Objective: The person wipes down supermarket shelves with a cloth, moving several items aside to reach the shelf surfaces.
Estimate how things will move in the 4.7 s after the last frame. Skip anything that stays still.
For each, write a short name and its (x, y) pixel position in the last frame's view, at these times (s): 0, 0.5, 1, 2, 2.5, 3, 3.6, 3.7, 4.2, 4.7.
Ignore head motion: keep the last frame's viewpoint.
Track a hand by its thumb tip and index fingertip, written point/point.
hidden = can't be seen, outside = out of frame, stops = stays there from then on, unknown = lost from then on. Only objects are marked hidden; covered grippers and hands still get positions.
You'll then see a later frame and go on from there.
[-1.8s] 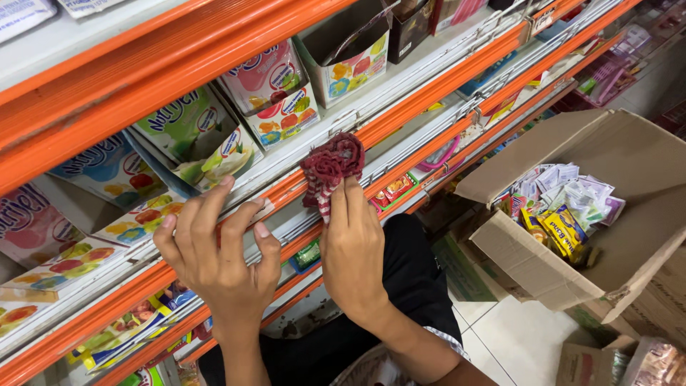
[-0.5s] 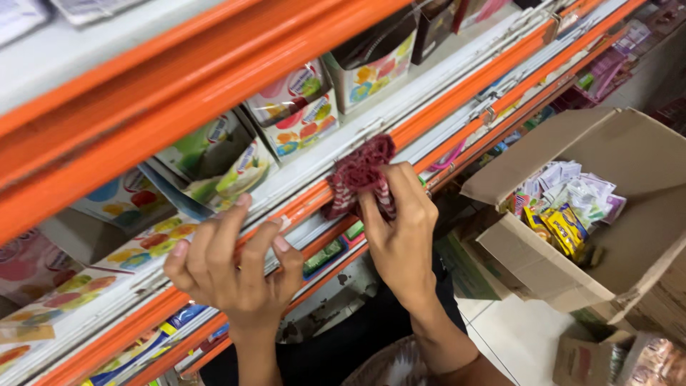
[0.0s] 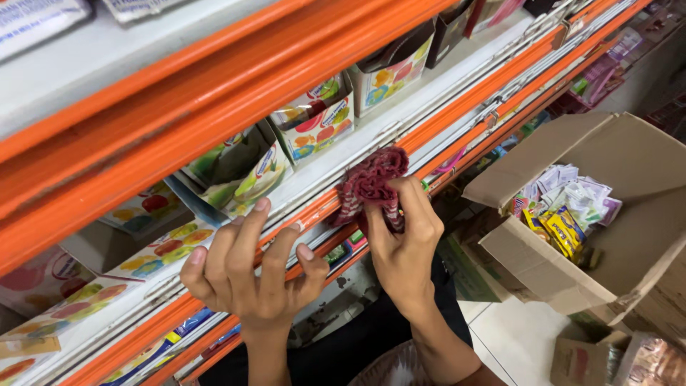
dark red striped cloth: (372, 182) (361, 211) (525, 46) (484, 80) (510, 54) (519, 132) (528, 124) (472, 83) (477, 73) (431, 140)
left hand: (298, 240)/(291, 227) (299, 236)/(280, 227) (477, 136)/(475, 75) (472, 137)/(466, 96) (472, 145)/(461, 107) (466, 146)/(462, 98) (478, 150)/(478, 88) (471, 153)/(471, 102) (463, 205)/(470, 165) (332, 225)/(315, 192)
right hand: (372, 196)/(387, 184) (370, 208)/(380, 199) (588, 9)/(591, 1) (498, 59)/(502, 76) (534, 40)/(529, 58) (462, 99)/(460, 109) (475, 80)/(478, 94) (489, 72)/(491, 86) (494, 61)/(491, 76) (445, 124)/(445, 120)

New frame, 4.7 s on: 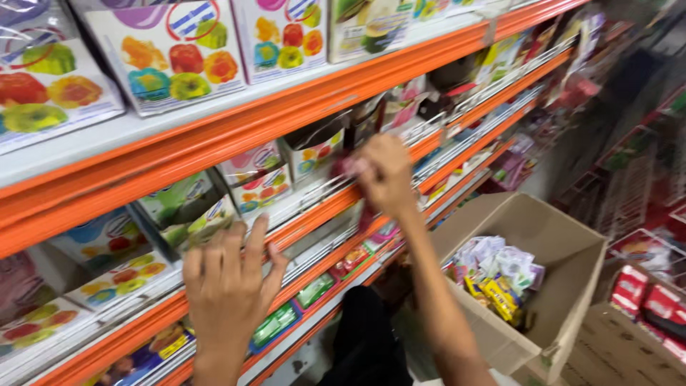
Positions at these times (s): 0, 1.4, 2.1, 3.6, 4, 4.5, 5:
dark red striped cloth: (349, 177) (292, 192) (211, 247) (232, 223) (242, 222) (231, 218) (252, 219)
left hand: (272, 241)/(256, 214) (109, 365)/(43, 361) outside/(25, 376) (91, 338)/(48, 333) (94, 346)/(53, 343) (99, 354)/(42, 334) (87, 375)/(27, 351)
right hand: (357, 164)/(358, 163) (301, 173)/(302, 179) (209, 247)/(228, 237) (232, 236)/(241, 208) (236, 231)/(255, 213) (233, 227)/(250, 208) (256, 219)/(265, 200)

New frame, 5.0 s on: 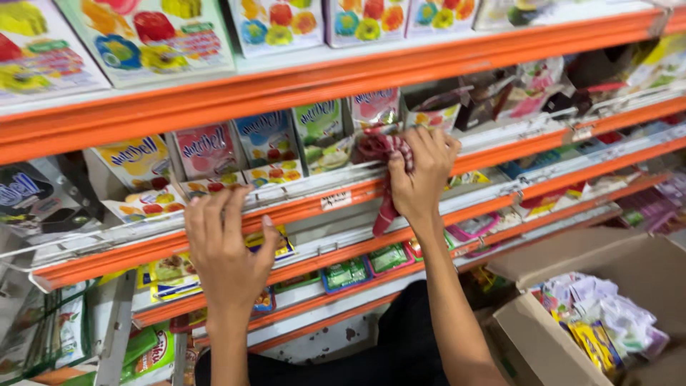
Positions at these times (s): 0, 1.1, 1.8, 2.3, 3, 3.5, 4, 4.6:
dark red striped cloth: (384, 155) (411, 146) (260, 201) (150, 252) (210, 221) (216, 218) (283, 218) (281, 185)
left hand: (265, 221)/(245, 191) (273, 211)/(257, 198) (157, 252)/(136, 239) (175, 252)/(139, 234) (162, 241)/(142, 231) (154, 241)/(137, 235) (159, 234)/(145, 229) (163, 229)/(152, 224)
right hand: (388, 155)/(397, 144) (426, 142)/(421, 134) (269, 236)/(256, 204) (188, 260)/(145, 237) (225, 233)/(213, 206) (233, 228)/(218, 200) (291, 212)/(260, 189) (277, 191)/(282, 178)

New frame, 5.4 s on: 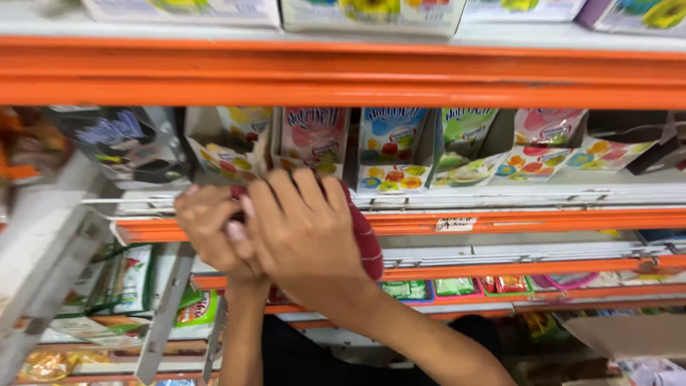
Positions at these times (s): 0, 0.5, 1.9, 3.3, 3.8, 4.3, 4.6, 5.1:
dark red striped cloth: (359, 231) (256, 233) (425, 380) (311, 314) (206, 279) (181, 266) (212, 283) (232, 273)
left hand: (231, 205)/(223, 205) (128, 230)/(108, 194) outside/(395, 356) (298, 360)/(286, 329) (257, 313)/(217, 306) (230, 287)/(207, 277) (220, 291)/(194, 284) (273, 276)/(259, 274)
right hand: (241, 212)/(258, 196) (173, 236)/(153, 197) (437, 325)/(417, 324) (296, 334)/(305, 293) (239, 327)/(230, 286) (346, 256)/(363, 245) (346, 266)/(361, 254) (340, 257)/(356, 257)

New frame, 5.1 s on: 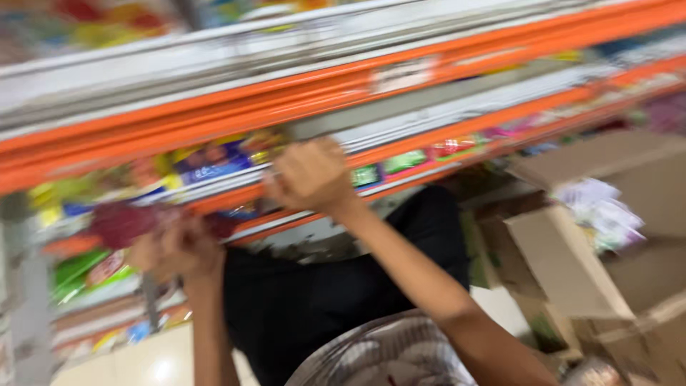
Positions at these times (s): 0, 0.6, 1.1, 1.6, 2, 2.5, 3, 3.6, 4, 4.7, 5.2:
dark red striped cloth: (131, 223) (113, 236) (109, 231) (99, 242) (104, 240) (133, 239) (197, 212) (124, 241) (163, 226) (136, 237) (213, 202)
left hand: (191, 213)/(170, 215) (158, 224)/(139, 227) (154, 223)/(138, 221) (124, 234)/(105, 240) (144, 225)/(120, 233) (160, 226)/(134, 231) (228, 215)/(225, 210) (149, 226)/(148, 233) (188, 228)/(186, 232) (168, 230)/(170, 234) (256, 193)/(252, 210)
right hand: (262, 171)/(283, 166) (272, 168)/(288, 158) (272, 170)/(276, 152) (271, 173)/(275, 158) (270, 174)/(273, 156) (270, 173)/(275, 160) (269, 180)/(272, 162) (268, 181)/(269, 162) (267, 182)/(269, 163) (270, 183)/(272, 161) (267, 190)/(266, 148)

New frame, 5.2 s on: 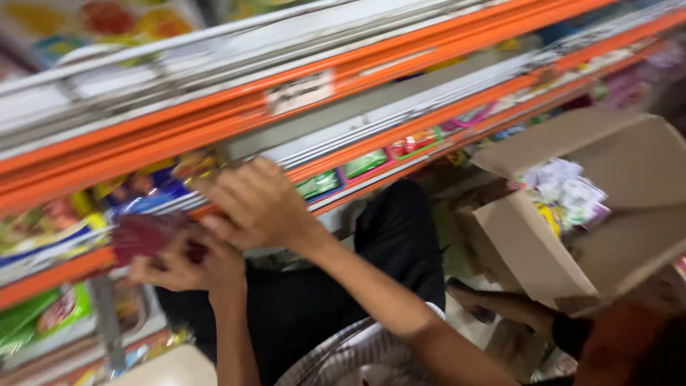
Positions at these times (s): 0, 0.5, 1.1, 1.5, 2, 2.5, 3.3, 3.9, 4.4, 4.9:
dark red striped cloth: (152, 236) (110, 260) (77, 285) (23, 302) (75, 281) (121, 261) (76, 283) (141, 251) (134, 259) (167, 249)
left hand: (200, 220)/(199, 238) (149, 246)/(153, 249) (120, 268)/(120, 260) (79, 286)/(76, 288) (107, 282)/(104, 281) (157, 253)/(143, 266) (99, 270)/(110, 280) (154, 258)/(144, 260) (167, 254)/(156, 258) (191, 245)/(179, 247)
right hand: (201, 220)/(193, 176) (204, 227)/(198, 180) (210, 225)/(207, 191) (213, 225)/(213, 192) (210, 222)/(209, 192) (212, 233)/(207, 197) (208, 231)/(201, 185) (207, 229)/(196, 183) (197, 239)/(189, 194) (309, 159)/(316, 149)

